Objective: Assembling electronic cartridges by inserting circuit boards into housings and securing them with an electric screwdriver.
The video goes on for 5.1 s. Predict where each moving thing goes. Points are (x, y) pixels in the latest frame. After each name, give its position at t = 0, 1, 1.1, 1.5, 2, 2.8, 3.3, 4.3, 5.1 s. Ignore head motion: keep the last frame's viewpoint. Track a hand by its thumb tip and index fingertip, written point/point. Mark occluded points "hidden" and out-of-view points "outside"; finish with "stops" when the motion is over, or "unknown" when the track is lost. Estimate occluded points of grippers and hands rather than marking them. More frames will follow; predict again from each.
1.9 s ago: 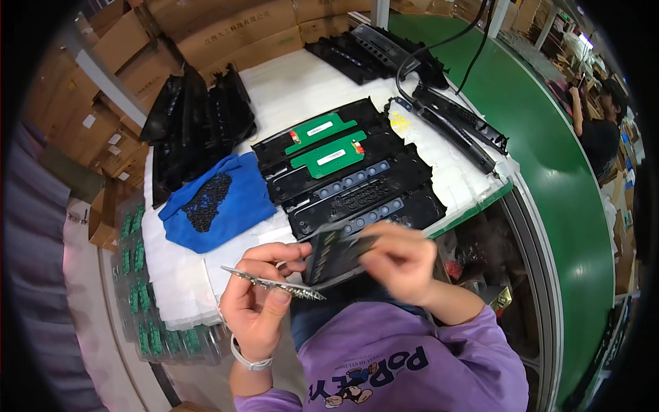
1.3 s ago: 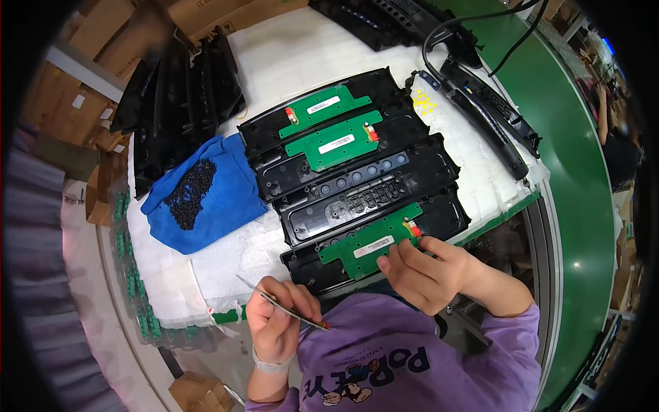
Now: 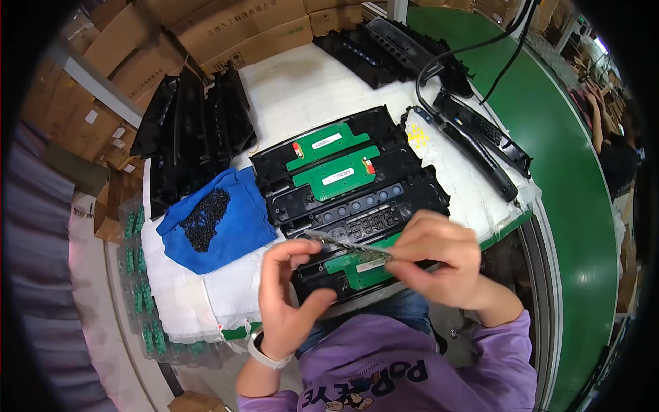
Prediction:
green circuit board: (348, 245) (364, 219) (363, 219) (362, 214) stops
black electric screwdriver: (479, 157) (479, 157) (479, 157) (479, 157) (479, 157) (479, 157) (479, 157) (488, 128) (354, 33)
left hand: (336, 291)/(304, 251) (329, 274)/(319, 246) (328, 273)/(317, 244) (229, 236)/(221, 227) (205, 225)/(200, 225) (186, 210)/(193, 207) (185, 208)/(197, 211) (203, 198)/(220, 190) (291, 183)/(299, 178)
right hand: (391, 265)/(392, 253) (394, 235)/(395, 220) (393, 236)/(394, 221) (401, 218)/(395, 203) (434, 395)/(424, 377) outside (468, 198)/(471, 193) (473, 133)/(464, 111) (391, 3)/(343, 7)

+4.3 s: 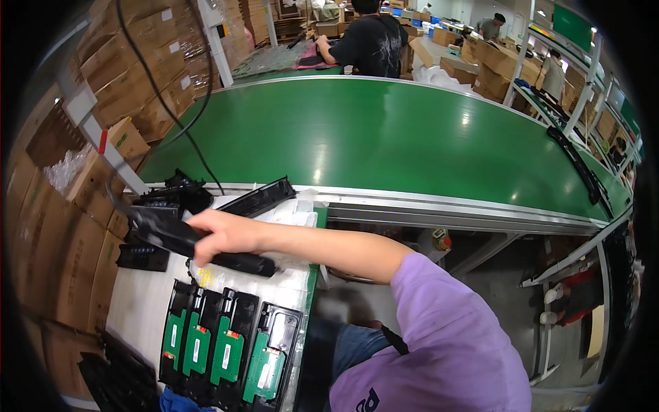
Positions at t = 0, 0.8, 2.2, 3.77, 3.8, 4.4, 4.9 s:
black electric screwdriver: (204, 245) (119, 298) (119, 277) (117, 310) (116, 311) (105, 290) (113, 297)
left hand: outside/(171, 408) (182, 378)/(183, 370) (182, 384)/(184, 381) (187, 387)/(191, 388) (188, 386)/(191, 388) (173, 389)/(172, 382) (170, 389)/(181, 386)
right hand: (199, 263)/(187, 252) (94, 284)/(90, 301) (105, 299)/(113, 297) (96, 322)/(103, 327) (96, 325)/(104, 329) (91, 309)/(99, 308) (103, 322)/(112, 317)

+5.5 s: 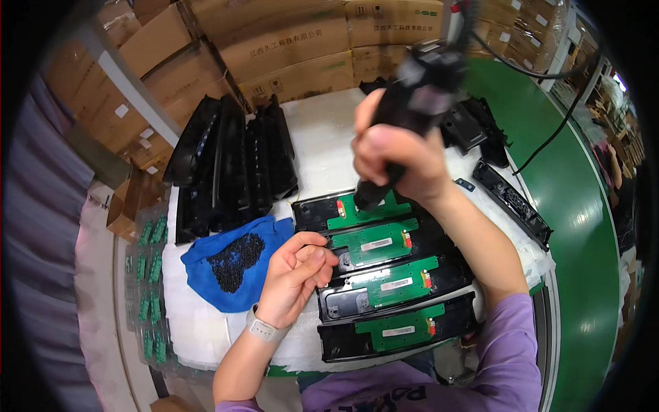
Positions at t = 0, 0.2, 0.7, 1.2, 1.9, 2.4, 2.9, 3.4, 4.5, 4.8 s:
black electric screwdriver: (406, 126) (441, 153) (428, 170) (408, 131) (356, 144) (434, 147) (415, 159) (392, 162) (444, 163) (440, 168)
left hand: (319, 249)/(323, 242) (318, 248)/(330, 248) (325, 255)/(332, 249) (344, 267)/(348, 257) (325, 247)/(338, 253) (325, 251)/(328, 242) (331, 260)/(336, 250) (308, 242)/(318, 237) (325, 252)/(332, 251) (325, 254)/(332, 253)
right hand: (376, 135)/(365, 131) (478, 133)/(417, 120) (445, 160)/(389, 150) (370, 144)/(361, 133) (320, 172)/(337, 175) (438, 139)/(386, 132) (431, 120)/(385, 129) (348, 198)/(351, 176) (468, 147)/(411, 139) (459, 157)/(404, 148)

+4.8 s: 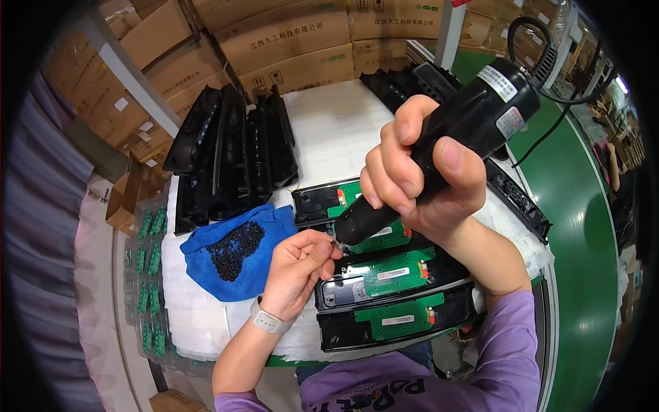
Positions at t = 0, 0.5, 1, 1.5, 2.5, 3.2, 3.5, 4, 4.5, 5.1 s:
black electric screwdriver: (437, 150) (435, 159) (436, 125) (411, 123) (437, 156) (423, 136) (416, 140) (409, 159) (460, 166) (444, 166)
left hand: (325, 242)/(331, 241) (320, 240)/(327, 249) (304, 223)/(313, 225) (313, 229)/(319, 223) (333, 248)/(338, 239) (300, 227)/(309, 225) (294, 223)/(308, 231) (314, 232)/(317, 231) (334, 246)/(336, 255) (346, 253)/(348, 261)
right hand: (455, 139)/(402, 132) (452, 144)/(405, 139) (415, 120)/(398, 119) (378, 130)/(383, 130) (455, 124)/(409, 127) (390, 162)/(389, 147) (378, 172)/(383, 157) (368, 190)/(376, 170) (503, 150)/(446, 135) (444, 140)/(412, 136)

